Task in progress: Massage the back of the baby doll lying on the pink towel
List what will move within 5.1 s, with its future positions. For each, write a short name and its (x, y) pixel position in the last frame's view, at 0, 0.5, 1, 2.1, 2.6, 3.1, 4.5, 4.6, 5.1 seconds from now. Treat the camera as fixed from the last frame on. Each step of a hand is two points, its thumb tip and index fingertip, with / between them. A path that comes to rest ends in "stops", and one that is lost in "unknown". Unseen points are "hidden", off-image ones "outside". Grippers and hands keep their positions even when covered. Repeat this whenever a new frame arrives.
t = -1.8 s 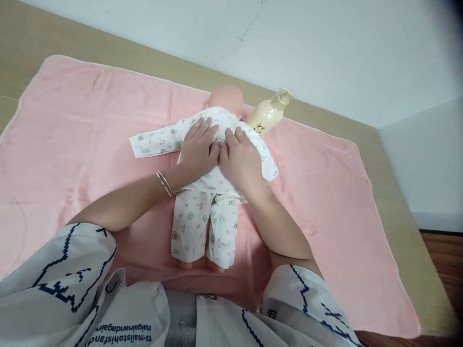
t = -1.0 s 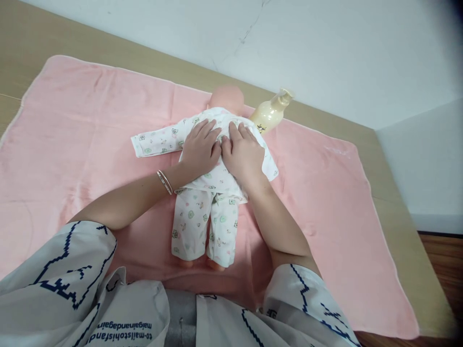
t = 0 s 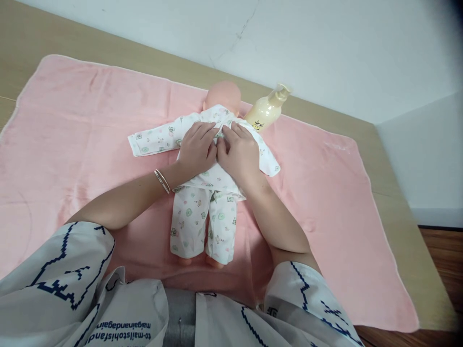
left hand: (213, 141)/(220, 132) (218, 137)/(218, 126) (213, 140)/(219, 136) (214, 137)/(216, 122) (211, 142)/(218, 136) (212, 139)/(215, 128) (217, 139)/(219, 125) (214, 140)/(219, 130) (216, 137)/(216, 121)
right hand: (223, 141)/(219, 130) (222, 138)/(221, 122) (221, 141)/(221, 128) (217, 136)/(221, 116) (219, 142)/(224, 126) (219, 139)/(224, 121) (218, 137)/(222, 115) stops

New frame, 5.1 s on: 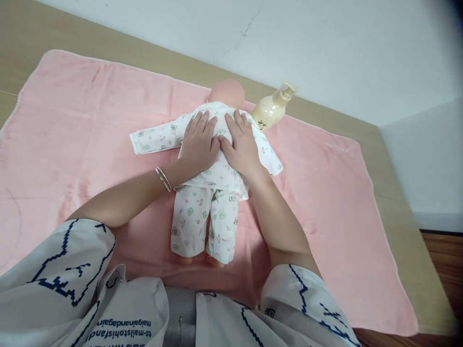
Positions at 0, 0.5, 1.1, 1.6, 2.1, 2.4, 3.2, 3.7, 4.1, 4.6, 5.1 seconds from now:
left hand: (218, 135)/(219, 119) (215, 135)/(217, 121) (215, 136)/(219, 123) (214, 137)/(219, 133) (218, 135)/(218, 122) (218, 134)/(216, 119) (218, 133)/(216, 122) (212, 133)/(217, 119) (230, 100)/(232, 98) (257, 58)/(279, 69) (220, 80)/(245, 92)
right hand: (221, 137)/(225, 114) (221, 140)/(226, 118) (222, 140)/(225, 118) (224, 140)/(222, 129) (223, 136)/(230, 115) (224, 133)/(223, 115) (226, 133)/(223, 115) (226, 130)/(230, 119) (283, 101)/(281, 82) (265, 106)/(281, 79) (259, 108)/(261, 102)

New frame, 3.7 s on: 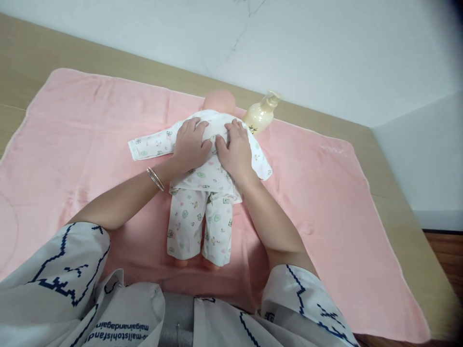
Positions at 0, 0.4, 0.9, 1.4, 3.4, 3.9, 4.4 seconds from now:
left hand: (205, 139)/(209, 126) (219, 108)/(222, 107) (242, 71)/(264, 79) (207, 92)/(232, 101) unknown
right hand: (217, 136)/(221, 125) (266, 109)/(264, 91) (252, 113)/(266, 88) (246, 115)/(248, 109) (194, 311)/(184, 229) unknown

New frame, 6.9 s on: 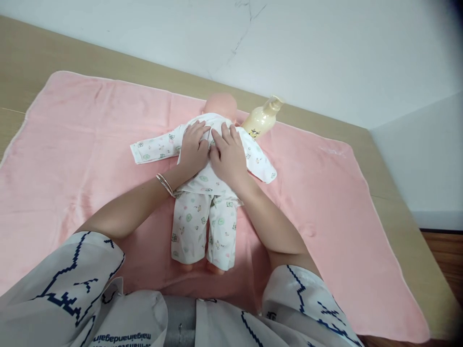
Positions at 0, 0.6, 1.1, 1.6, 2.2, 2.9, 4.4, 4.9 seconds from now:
left hand: (203, 137)/(210, 130) (216, 139)/(210, 124) (215, 148)/(216, 132) (214, 148)/(220, 135) (216, 144)/(218, 137) (213, 145)/(215, 141) (216, 144)/(215, 129) (213, 141)/(213, 128)
right hand: (214, 146)/(213, 130) (221, 138)/(225, 123) (220, 150)/(223, 134) (221, 147)/(221, 129) (220, 147)/(220, 129) (219, 151)/(221, 133) (221, 140)/(218, 124) (221, 142)/(220, 124)

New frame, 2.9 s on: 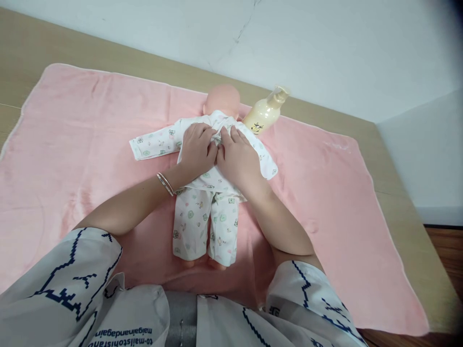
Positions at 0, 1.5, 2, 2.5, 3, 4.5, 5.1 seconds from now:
left hand: (214, 140)/(216, 136) (217, 139)/(216, 123) (214, 136)/(214, 123) (213, 137)/(212, 126) (212, 142)/(217, 140) (211, 139)/(214, 129) (209, 139)/(213, 128)
right hand: (220, 147)/(222, 128) (223, 135)/(219, 118) (222, 136)/(221, 118) (222, 140)/(226, 125) (220, 150)/(222, 132) (219, 141)/(223, 123) (219, 141)/(220, 123)

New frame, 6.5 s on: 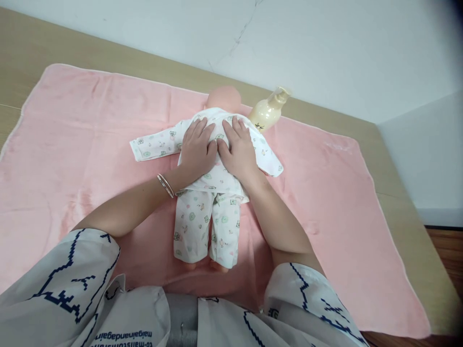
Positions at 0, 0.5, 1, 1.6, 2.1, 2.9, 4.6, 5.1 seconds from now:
left hand: (213, 139)/(217, 130) (214, 137)/(214, 125) (210, 137)/(210, 122) (218, 137)/(218, 126) (246, 93)/(252, 80) (247, 86)/(259, 78) (307, 162)/(416, 153) (244, 137)/(317, 108)
right hand: (220, 142)/(223, 123) (222, 139)/(223, 119) (224, 139)/(219, 121) (227, 135)/(220, 124) (270, 103)/(295, 70) (256, 108)/(268, 85) (302, 190)/(361, 87) unknown

